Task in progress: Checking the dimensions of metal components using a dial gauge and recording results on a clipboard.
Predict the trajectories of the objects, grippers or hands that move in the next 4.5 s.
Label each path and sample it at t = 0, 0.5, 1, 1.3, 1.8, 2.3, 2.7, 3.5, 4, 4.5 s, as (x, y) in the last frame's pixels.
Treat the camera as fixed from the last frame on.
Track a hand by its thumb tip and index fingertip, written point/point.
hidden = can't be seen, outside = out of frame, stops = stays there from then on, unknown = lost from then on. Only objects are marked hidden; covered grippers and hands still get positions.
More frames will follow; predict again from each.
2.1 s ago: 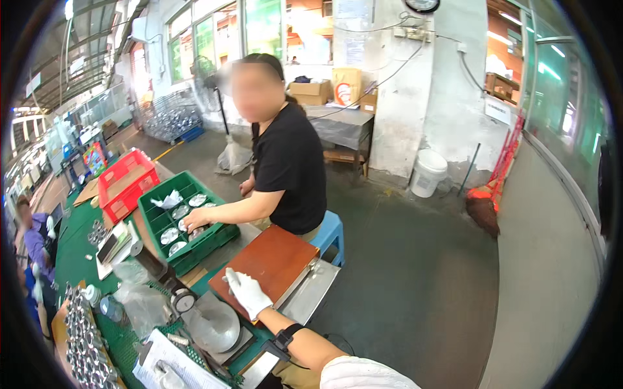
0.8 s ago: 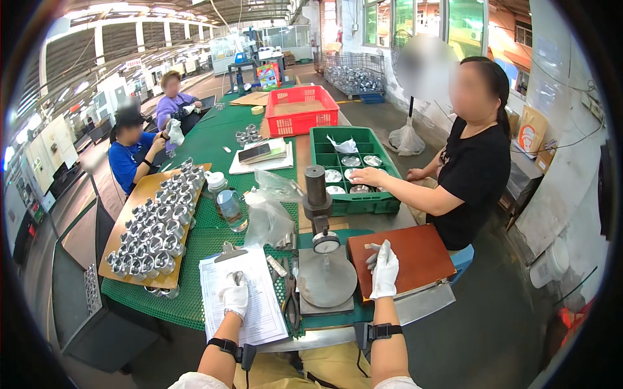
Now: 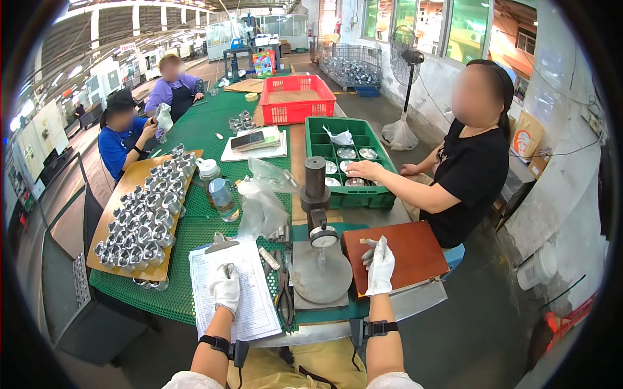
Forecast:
right hand: (385, 239)/(366, 244) (375, 234)/(368, 230) (355, 225)/(364, 215) (364, 238)/(357, 236) (363, 242)/(358, 242) (363, 241)/(360, 236) (361, 227)/(372, 212) (359, 233)/(367, 224) (362, 234)/(366, 226) (360, 234)/(360, 230)

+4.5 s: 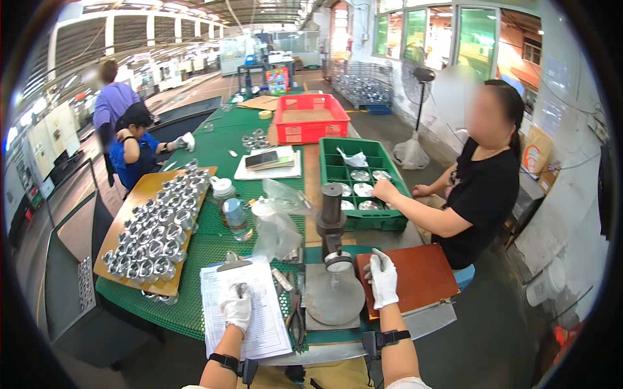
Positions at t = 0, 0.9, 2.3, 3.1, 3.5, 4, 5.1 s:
small metal component: (239, 291) (242, 290) (238, 289) (279, 287) (331, 274) stops
left hand: (244, 288)/(241, 288) (247, 290)/(244, 289) (242, 289)/(238, 286) (291, 289)/(285, 281) (332, 282)/(329, 269) (329, 279)/(329, 269) (330, 281)/(329, 275)
right hand: (373, 257)/(373, 252) (383, 256)/(377, 249) (392, 252)/(382, 250) (356, 275)/(359, 271) (332, 279)/(348, 281) (335, 272)/(347, 280) (333, 277)/(343, 285)

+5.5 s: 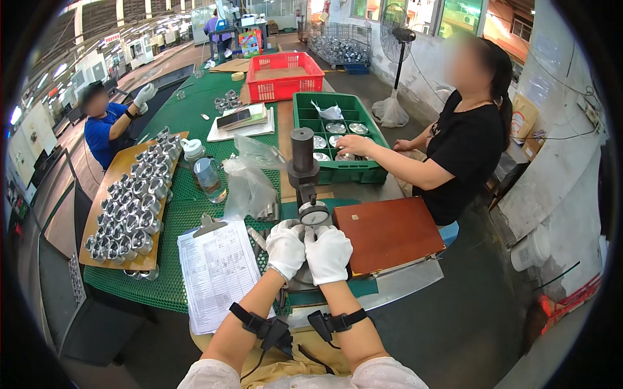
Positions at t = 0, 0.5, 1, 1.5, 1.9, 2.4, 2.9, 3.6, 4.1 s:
small metal component: (306, 230) (306, 230) (305, 230) (306, 235) (306, 230) (304, 228) (220, 246) (216, 252) (214, 253)
left hand: (305, 234)/(303, 228) (305, 235)/(304, 228) (305, 234)/(302, 227) (308, 239)/(306, 231) (308, 236)/(305, 229) (305, 233)/(301, 224) (231, 245)/(221, 240) (220, 252)/(214, 248) (218, 252)/(214, 249)
right hand: (309, 230)/(320, 238) (310, 231)/(320, 239) (309, 229)/(320, 237) (310, 233)/(321, 242) (311, 231)/(321, 238) (308, 228)/(319, 233) (311, 243)/(329, 230) (305, 245)/(332, 226) (304, 243)/(325, 229)

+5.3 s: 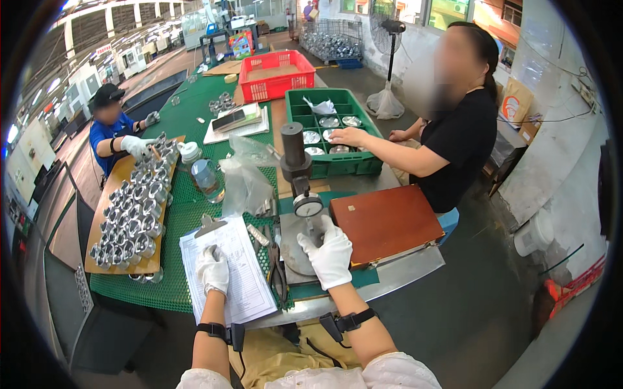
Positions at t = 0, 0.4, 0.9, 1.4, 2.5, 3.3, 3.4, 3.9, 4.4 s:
small metal component: (214, 254) (214, 255) (215, 254) (215, 256) (218, 252) (216, 254) (212, 252) (305, 225) (305, 222)
left hand: (218, 253)/(213, 249) (217, 255)/(213, 250) (218, 254)/(213, 249) (218, 255)/(214, 251) (220, 252)/(217, 249) (224, 259)/(218, 252) (220, 252)/(212, 245) (310, 232)/(304, 220) (306, 225)/(304, 217)
right hand: (301, 239)/(325, 220) (303, 240)/(324, 223) (303, 238)/(321, 223) (352, 214)/(360, 197) (356, 234)/(353, 225) (344, 217)/(357, 195) (344, 218)/(353, 201) (304, 231)/(322, 223) (309, 222)/(322, 228)

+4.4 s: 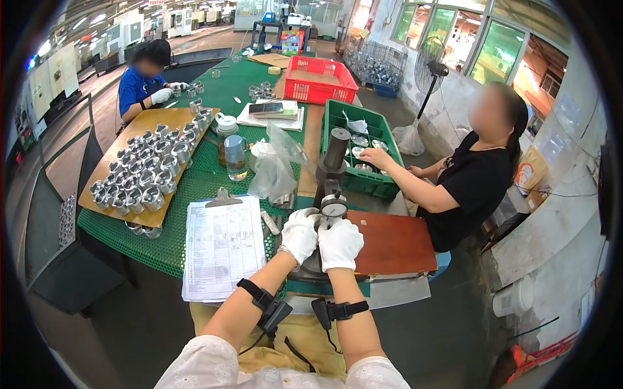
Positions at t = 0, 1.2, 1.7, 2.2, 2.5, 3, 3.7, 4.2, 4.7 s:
small metal component: (320, 223) (320, 226) (319, 223) (306, 229) (235, 220) (228, 226) (228, 227) (238, 227) (316, 222)
left hand: (320, 226)/(320, 218) (319, 230)/(318, 223) (316, 226)/(316, 217) (311, 240)/(306, 221) (245, 221)/(239, 214) (234, 224)/(229, 222) (234, 224)/(230, 222) (246, 225)/(242, 219) (315, 227)/(311, 218)
right hand: (325, 223)/(335, 232) (324, 227)/(332, 234) (323, 222)/(332, 230) (321, 231)/(337, 230) (320, 219)/(351, 197) (323, 215)/(347, 196) (322, 218)/(346, 196) (316, 228)/(344, 217) (320, 223)/(330, 230)

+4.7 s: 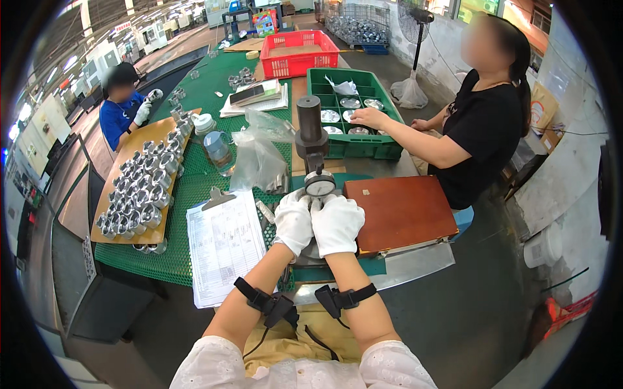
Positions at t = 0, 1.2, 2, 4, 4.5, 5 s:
right hand: (316, 203)/(329, 208) (318, 202)/(328, 208) (321, 205)/(330, 210) (310, 198)/(340, 182) (312, 196)/(334, 169) (314, 193)/(335, 168)

